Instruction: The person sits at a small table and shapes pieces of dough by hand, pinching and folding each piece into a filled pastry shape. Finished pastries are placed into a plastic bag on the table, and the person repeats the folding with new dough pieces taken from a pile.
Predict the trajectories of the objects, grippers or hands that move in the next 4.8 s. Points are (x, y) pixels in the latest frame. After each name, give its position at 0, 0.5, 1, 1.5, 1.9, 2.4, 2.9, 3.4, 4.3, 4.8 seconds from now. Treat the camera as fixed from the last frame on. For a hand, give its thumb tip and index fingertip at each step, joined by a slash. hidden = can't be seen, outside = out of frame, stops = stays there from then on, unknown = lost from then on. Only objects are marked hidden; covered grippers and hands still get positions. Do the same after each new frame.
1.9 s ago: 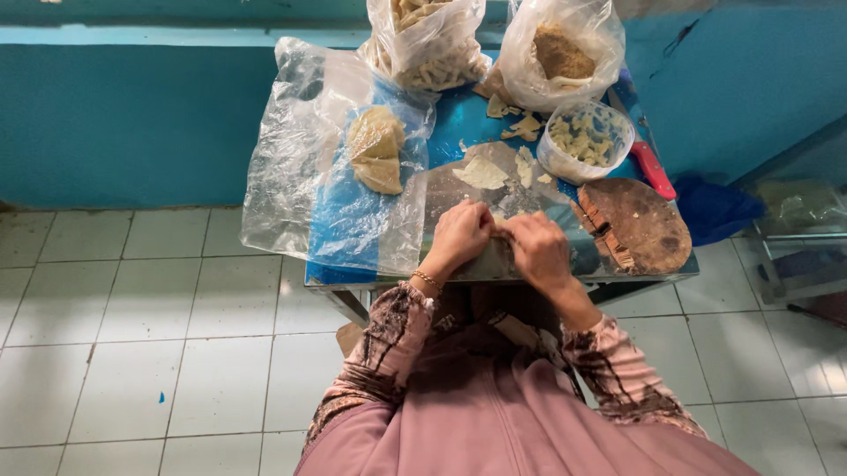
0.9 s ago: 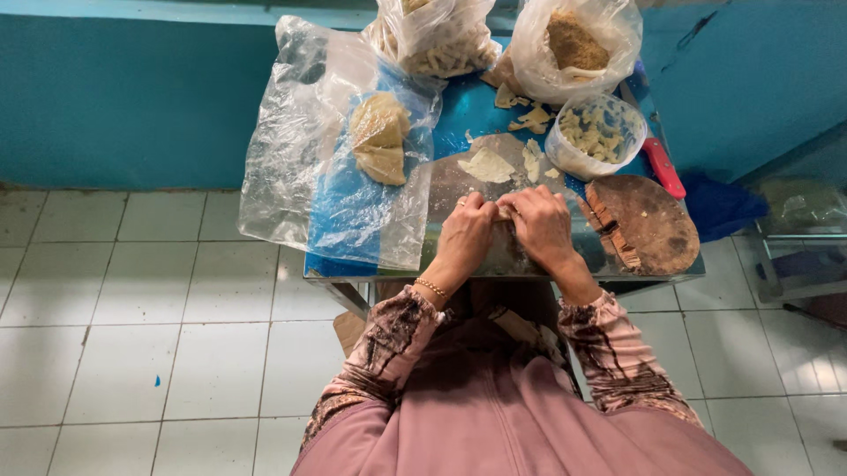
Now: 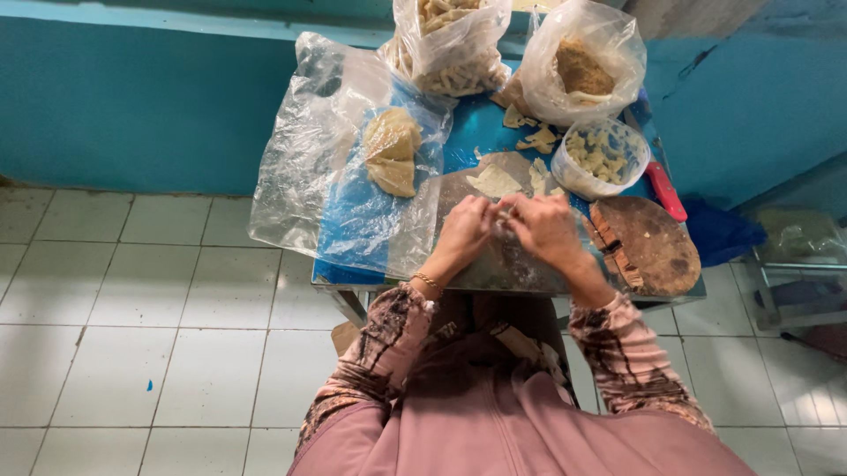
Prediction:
thin pastry wrapper: (494, 181) (494, 181) (503, 170) (507, 227) stops
white plastic spoon: (589, 98) (589, 98) (589, 98) (589, 98) (589, 98) (589, 98) (589, 98) (577, 92) (580, 79) (599, 85)
left hand: (494, 205)/(489, 208) (478, 176)/(477, 169) (495, 169)/(487, 163) (486, 223)/(485, 216) (479, 248)/(486, 238) (478, 251)/(489, 237) (478, 254)/(489, 239) stops
right hand: (505, 219)/(503, 205) (489, 37)/(496, 15) (503, 176)/(512, 170) (579, 189)/(587, 171) (585, 182)/(598, 174) (523, 222)/(502, 206) (544, 213)/(521, 213) (582, 87)/(587, 87) (591, 80)/(575, 76) (626, 83)/(618, 83)

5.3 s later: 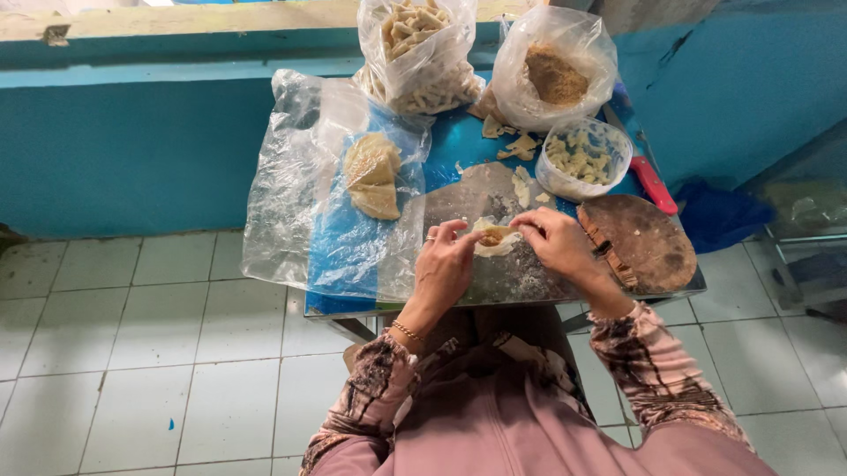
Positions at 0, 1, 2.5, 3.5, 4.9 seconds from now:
white plastic spoon: (503, 233) (550, 71) (552, 96) stops
left hand: (471, 249)/(480, 234) (470, 250)/(461, 238) (478, 237)/(476, 237) (478, 223)/(475, 222) (480, 234)/(478, 235)
right hand: (521, 228)/(514, 222) (572, 59)/(573, 52) (491, 257)/(491, 243) (498, 232)/(490, 227) (493, 229)/(493, 224)

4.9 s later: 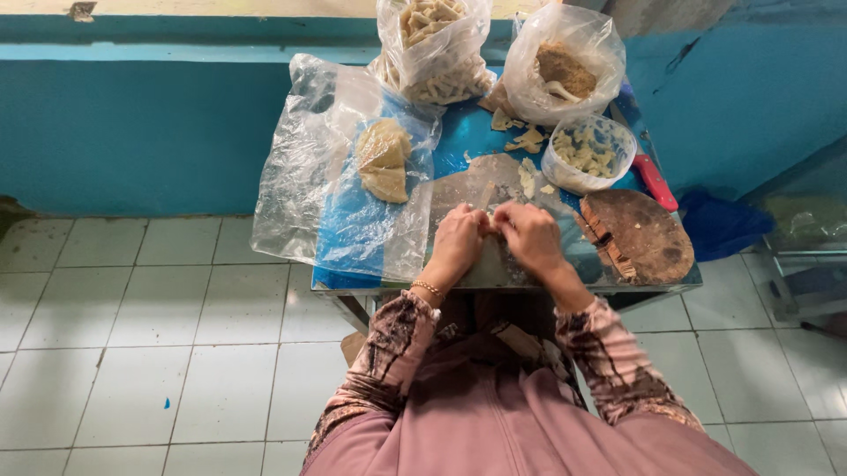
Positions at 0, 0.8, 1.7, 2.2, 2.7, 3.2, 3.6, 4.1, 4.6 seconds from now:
thin pastry wrapper: (491, 222) (491, 213) (468, 185) hidden hidden hidden hidden hidden hidden
wedge-shaped stack of wrappers: (385, 184) (385, 184) (385, 184) (385, 184) (385, 184) (385, 184) (396, 193) (392, 169) (406, 192)
flat clear plastic bag: (347, 168) (347, 168) (347, 168) (345, 179) (349, 169) (355, 149) (361, 155) (363, 161) (357, 166)
left hand: (484, 226)/(482, 227) (481, 222)/(482, 211) (455, 216)/(457, 214) (355, 262)/(358, 250) (359, 233)/(360, 223) (376, 189)/(374, 182) (395, 193)/(395, 169) (395, 180)/(400, 168) (413, 209)/(405, 167)
right hand: (497, 221)/(497, 216) (492, 215)/(494, 211) (476, 172)/(468, 158) (415, 51)/(409, 34) (401, 221)/(402, 216) (434, 201)/(435, 203) (443, 177)/(442, 176) (432, 197)/(432, 198) (408, 244)/(412, 232)

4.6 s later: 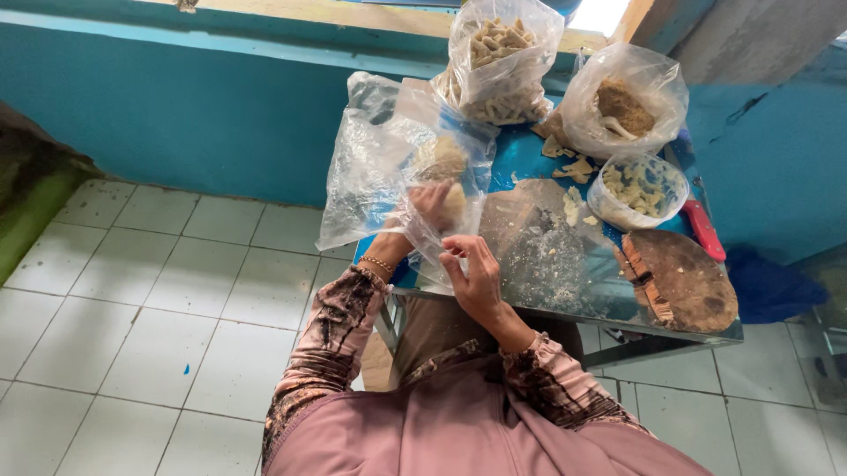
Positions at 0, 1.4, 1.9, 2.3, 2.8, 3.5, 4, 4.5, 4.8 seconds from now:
wedge-shaped stack of wrappers: (449, 202) (387, 246) (455, 202) (476, 200) (466, 199) (462, 204) (502, 185) (461, 203) (462, 205)
flat clear plastic bag: (405, 172) (387, 178) stops
left hand: (450, 221)/(450, 180) (386, 259)/(377, 227) (453, 211)/(443, 172) (466, 237)/(469, 203) (446, 229)/(440, 211) (433, 227)/(432, 208) (434, 230)/(438, 220) (442, 229)/(443, 210) (444, 230)/(446, 208)
right hand: (443, 252)/(449, 242) (433, 286)/(437, 249) (420, 311)/(428, 268) (526, 263)/(529, 246) (450, 222)/(468, 199) (449, 219)/(472, 190) (515, 171)/(511, 167) (469, 212)/(465, 198) (464, 199)/(464, 192)

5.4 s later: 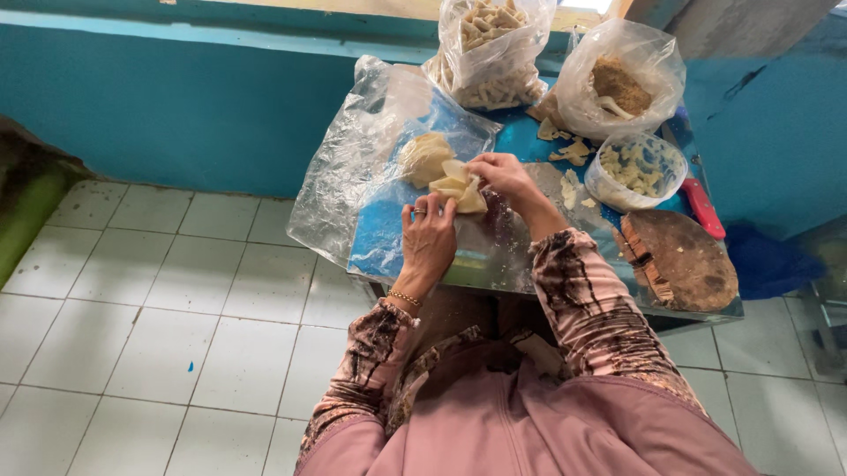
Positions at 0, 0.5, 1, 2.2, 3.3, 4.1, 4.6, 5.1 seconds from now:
thin pastry wrapper: (455, 173) (504, 230) (517, 248) (519, 251) stops
white plastic spoon: (613, 107) (613, 107) (613, 107) (613, 107) (613, 107) (635, 106) (551, 222) (529, 251)
left hand: (448, 220)/(451, 200) (456, 237)/(463, 220) (501, 276)/(507, 264) (503, 280)/(507, 265) (501, 290)/(504, 273) (496, 290)/(499, 276) (490, 283)/(492, 270) (498, 275)/(509, 254)
right hand: (465, 160)/(461, 165) (524, 227)/(522, 221) (625, 201)/(629, 179) (536, 251)/(515, 234) (588, 213)/(565, 202) (660, 98)/(660, 102) (575, 221)/(573, 219) (547, 261)/(541, 247)

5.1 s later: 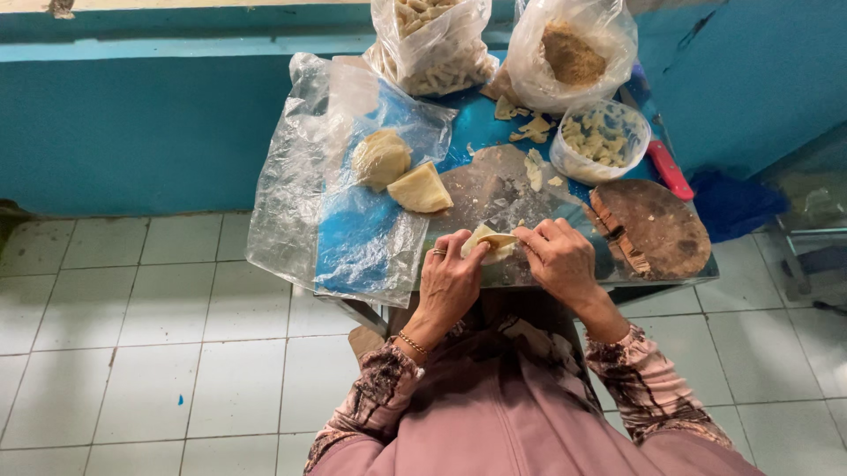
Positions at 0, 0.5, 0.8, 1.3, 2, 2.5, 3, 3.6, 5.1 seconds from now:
white plastic spoon: (503, 239) (517, 221) (592, 75) (585, 79) stops
left hand: (475, 266)/(484, 243) (469, 268)/(472, 249) (466, 265)/(461, 251) (470, 257)/(465, 254) (480, 263)/(480, 250) (475, 246)/(478, 245) (475, 252)/(478, 244) (475, 231)/(474, 231) (483, 229)/(479, 229)
right hand: (522, 245)/(515, 232) (543, 223)/(538, 220) (623, 85)/(620, 83) (518, 252)/(522, 244) (496, 265)/(495, 244) (487, 248)/(490, 242) (488, 252)/(486, 241) (487, 242)/(489, 236) (490, 250)/(487, 215)

